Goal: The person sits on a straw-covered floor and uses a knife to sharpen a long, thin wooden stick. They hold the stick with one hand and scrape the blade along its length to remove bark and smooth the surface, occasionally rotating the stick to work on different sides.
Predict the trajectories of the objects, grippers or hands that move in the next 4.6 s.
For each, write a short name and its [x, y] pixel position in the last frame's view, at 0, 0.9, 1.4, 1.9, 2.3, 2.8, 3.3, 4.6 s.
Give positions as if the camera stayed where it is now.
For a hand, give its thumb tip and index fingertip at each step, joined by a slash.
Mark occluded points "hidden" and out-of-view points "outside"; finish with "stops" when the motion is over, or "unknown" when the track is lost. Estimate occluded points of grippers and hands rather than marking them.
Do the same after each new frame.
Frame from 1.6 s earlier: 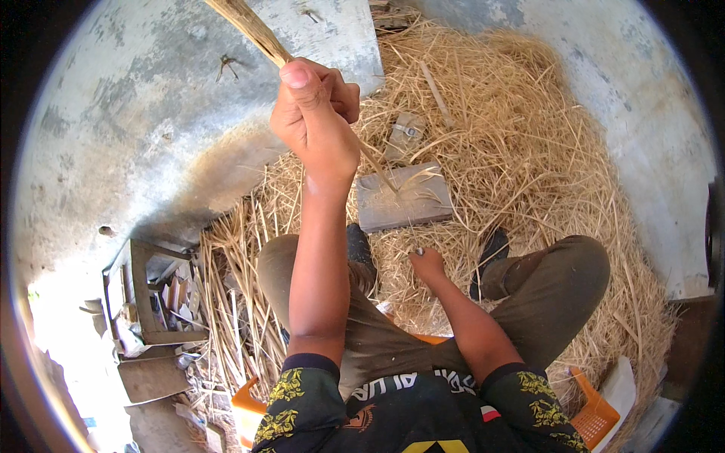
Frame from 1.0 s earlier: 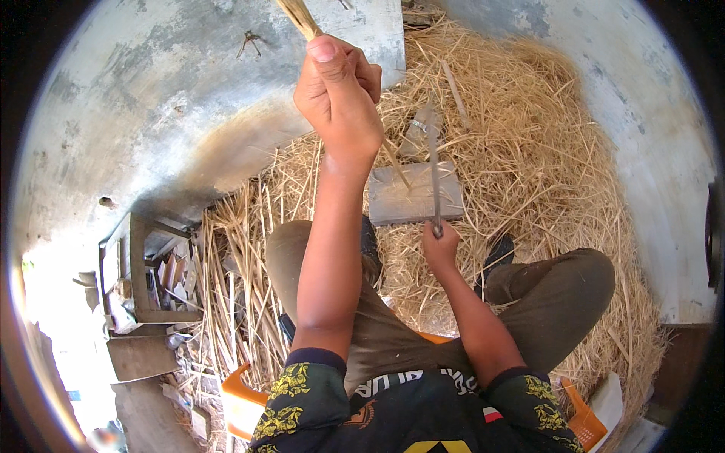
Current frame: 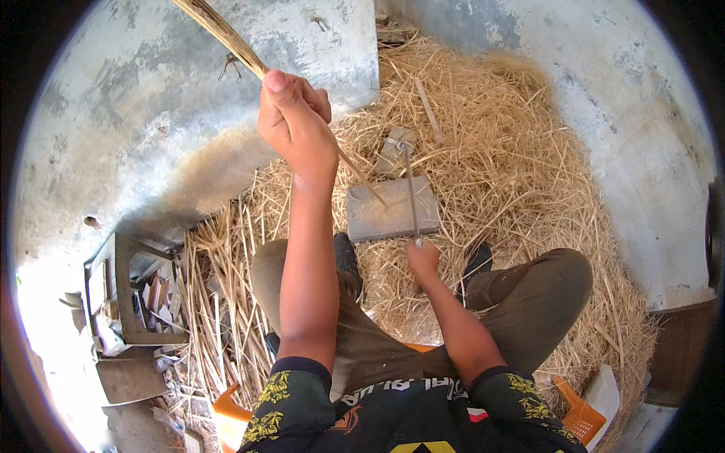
long thin wooden stick: [344, 157] [360, 175] [345, 160] [350, 163] [348, 161] [353, 182] [346, 155] [342, 146]
long steel knife: [411, 198] [408, 244] [414, 156] [382, 148] [382, 178] [390, 198] [398, 206] [387, 201]
left hand: [267, 77]/[301, 95] [306, 65]/[333, 91] [275, 64]/[308, 90] [280, 69]/[315, 97] [286, 65]/[321, 94] [313, 72]/[345, 108] [292, 69]/[327, 111] [230, 93]/[285, 116]
right hand: [409, 244]/[412, 252] [405, 259]/[412, 265] [398, 213]/[399, 225] [388, 213]/[396, 221] [396, 227]/[403, 229] [397, 237]/[403, 242] [405, 250]/[411, 254] [387, 235]/[391, 241]

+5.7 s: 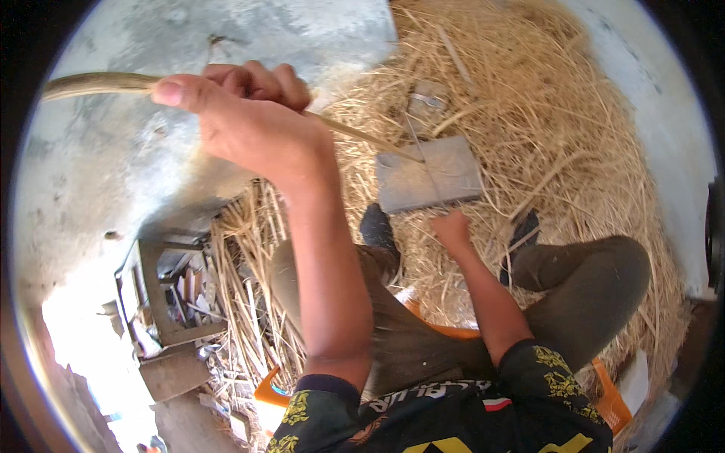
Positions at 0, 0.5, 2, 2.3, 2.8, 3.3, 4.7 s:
long thin wooden stick: [331, 123] [328, 164] [322, 119] [319, 122] [320, 123] [344, 137] [310, 121]
long steel knife: [427, 170] [431, 183] [443, 207] [404, 162] [432, 195] [414, 173] [434, 193]
left hand: [150, 104]/[242, 94] [150, 92]/[249, 91] [162, 72]/[250, 84] [158, 69]/[251, 79] [151, 79]/[248, 78] [170, 62]/[260, 72] [162, 73]/[225, 72]
right hand: [436, 217]/[443, 221] [436, 219]/[444, 222] [438, 217]/[445, 222] [422, 208]/[430, 211] [436, 219]/[444, 221] [420, 212]/[428, 216] [435, 222]/[444, 225]

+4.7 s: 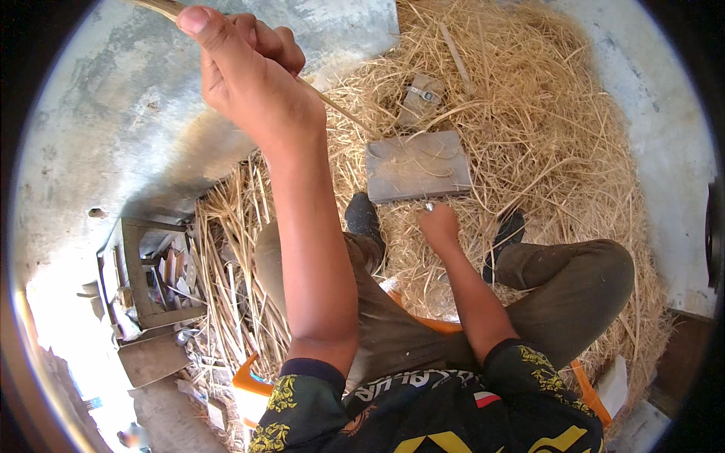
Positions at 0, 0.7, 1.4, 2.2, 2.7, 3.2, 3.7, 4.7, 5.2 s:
long thin wooden stick: [319, 95] [314, 107] [327, 122] [338, 132] [336, 120] [352, 117] [352, 105] [309, 116] hidden
long steel knife: [425, 187] [421, 207] [366, 141] [360, 136] [385, 141] [390, 148] [379, 148] [406, 182] [455, 128]
left hand: [177, 28]/[238, 38] [161, 33]/[225, 52] [172, 34]/[233, 63] [177, 37]/[238, 74] [184, 19]/[252, 49] outside/[291, 42] [172, 48]/[266, 73] [153, 90]/[229, 108] unknown
right hand: [423, 215]/[431, 219] [419, 224]/[425, 228] [386, 194]/[395, 203] [392, 196]/[401, 199] [395, 197]/[402, 202] [399, 200]/[406, 209] [389, 199]/[396, 204] [402, 231]/[404, 243] [445, 181]/[451, 189]

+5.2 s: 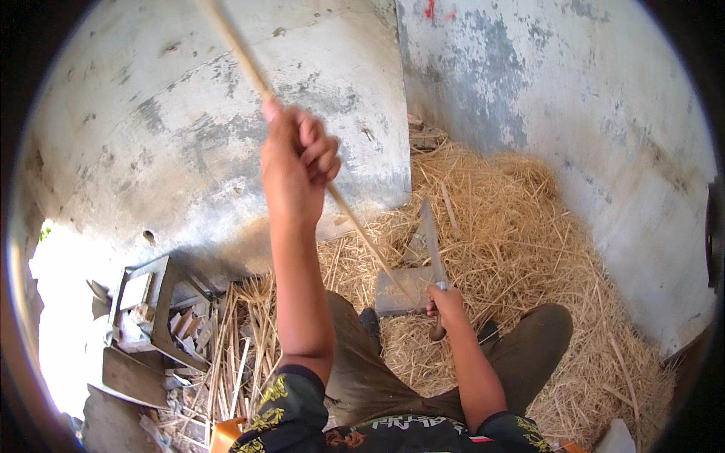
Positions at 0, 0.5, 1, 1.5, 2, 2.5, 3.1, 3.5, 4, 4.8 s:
long thin wooden stick: [333, 191] [520, 249] [496, 312] [484, 269] [475, 273] [472, 275] [437, 263] [438, 281] [443, 295] [434, 303]
long steel knife: [435, 255] [493, 305] [495, 314] [546, 275] [473, 222] [470, 219] [420, 278] [414, 293] [454, 248] [427, 252]
left hand: [265, 104]/[300, 143] [597, 69]/[598, 134] [484, 342]/[489, 331] [476, 292]/[476, 300] [469, 295]/[469, 306] [466, 301]/[465, 314] [412, 318]/[410, 333] [404, 354]/[401, 369] [400, 373]/[395, 381] [398, 377]/[399, 390]
right hand: [427, 289]/[431, 295] [446, 362]/[442, 358] [457, 362]/[456, 371] [539, 284]/[542, 296] [509, 252]/[515, 251] [508, 250]/[515, 250] [474, 271]/[480, 265] [478, 275]/[483, 272] [488, 267]/[492, 262] [481, 278]/[484, 272]

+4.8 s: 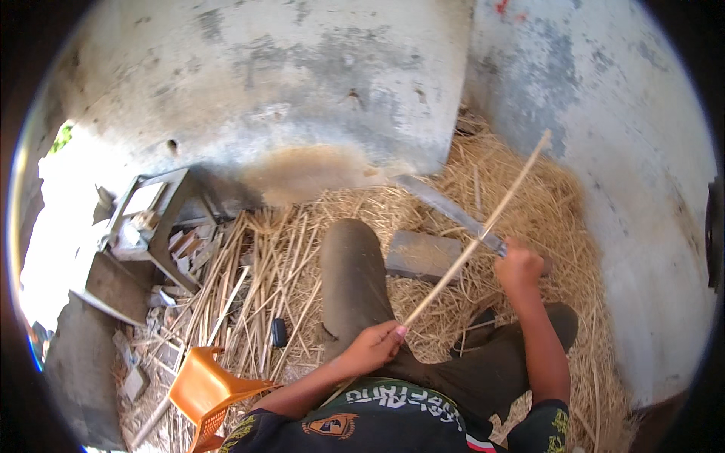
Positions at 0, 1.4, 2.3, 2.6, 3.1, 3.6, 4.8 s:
long thin wooden stick: [459, 263] [467, 229] [458, 231] [454, 224] [456, 224] [466, 222] [423, 270]
long steel knife: [459, 215] [503, 202] [494, 205] [458, 206] [467, 217] [511, 166] [427, 219]
left hand: [404, 330]/[400, 345] [391, 327]/[383, 342] [405, 319]/[401, 337] [404, 304]/[401, 325] [402, 309]/[397, 332] [403, 316]/[397, 336] [391, 301]/[384, 316]
right hand: [504, 256]/[508, 251] [530, 240]/[538, 241] [518, 232]/[526, 230] [500, 240]/[509, 236] [522, 229]/[528, 226] [555, 206]/[562, 207] [469, 240]/[470, 219]

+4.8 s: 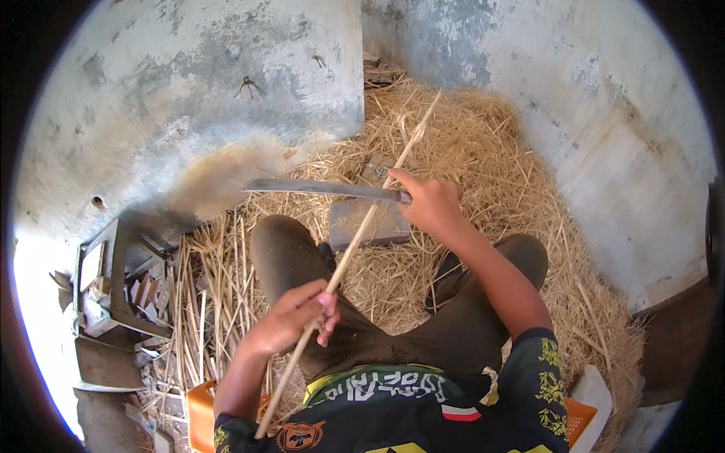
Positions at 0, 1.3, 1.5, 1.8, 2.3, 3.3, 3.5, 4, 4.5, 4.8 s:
long thin wooden stick: [351, 249] [327, 76] [346, 71] [346, 71] [360, 67] [374, 72] [371, 68] [365, 76] [353, 79] [357, 74]
long steel knife: [346, 189] [411, 132] [369, 177] [382, 172] [384, 181] [392, 185] [393, 180] [386, 205] [396, 151] [390, 189]
left hand: [327, 294]/[327, 311] outside outside outside outside outside outside outside outside outside
right hand: [399, 197]/[392, 174] [397, 191]/[397, 205] [381, 221]/[388, 232] [391, 213]/[396, 226] [389, 226]/[395, 237] [394, 226]/[401, 238] [400, 220]/[406, 232] [395, 238]/[403, 243] [394, 204]/[397, 218] [391, 224]/[398, 240]

